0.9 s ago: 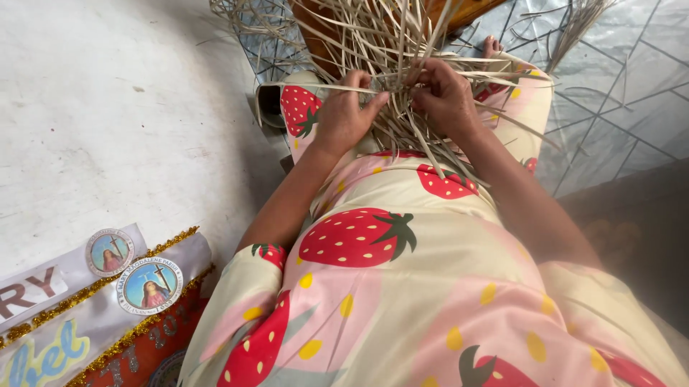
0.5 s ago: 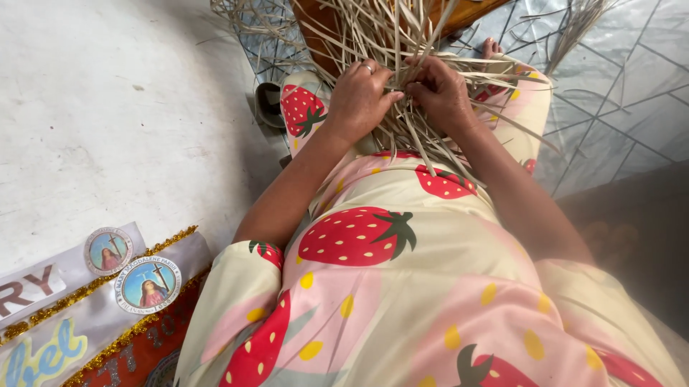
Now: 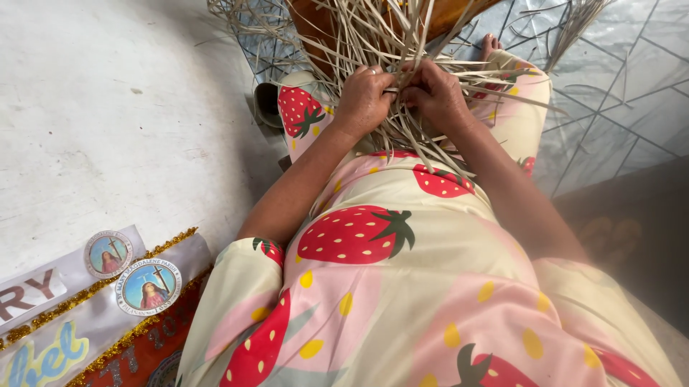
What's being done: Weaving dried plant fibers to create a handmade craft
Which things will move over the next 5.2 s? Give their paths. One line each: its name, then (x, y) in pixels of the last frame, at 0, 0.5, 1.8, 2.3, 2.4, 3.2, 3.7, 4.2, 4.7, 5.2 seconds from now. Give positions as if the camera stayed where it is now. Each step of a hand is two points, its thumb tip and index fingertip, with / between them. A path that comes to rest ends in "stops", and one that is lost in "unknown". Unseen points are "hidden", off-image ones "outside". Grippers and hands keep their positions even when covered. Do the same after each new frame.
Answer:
left hand: (394, 96)/(394, 84) (388, 94)/(387, 92) (384, 96)/(392, 90) (395, 96)/(392, 100) (394, 95)/(391, 99) (398, 98)/(402, 95) (398, 89)/(406, 85) (400, 95)/(405, 92) (404, 98)/(408, 93) (409, 113)/(408, 103)
right hand: (408, 96)/(404, 69) (405, 99)/(405, 80) (399, 100)/(397, 90) (404, 93)/(409, 84) (409, 84)/(417, 75) (409, 111)/(411, 104) (410, 114)/(415, 100) (409, 115)/(406, 108) (403, 127)/(404, 119) (413, 104)/(414, 103)

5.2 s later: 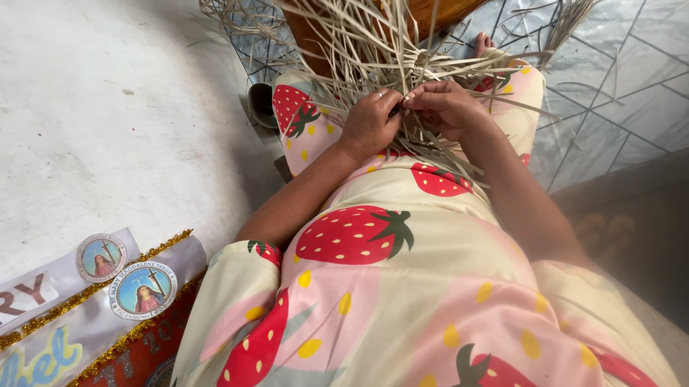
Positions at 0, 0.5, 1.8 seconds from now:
left hand: (403, 112)/(403, 102) (398, 93)/(398, 91) (402, 93)/(404, 90)
right hand: (408, 103)/(408, 102) (414, 92)/(413, 81) (412, 103)/(415, 94)

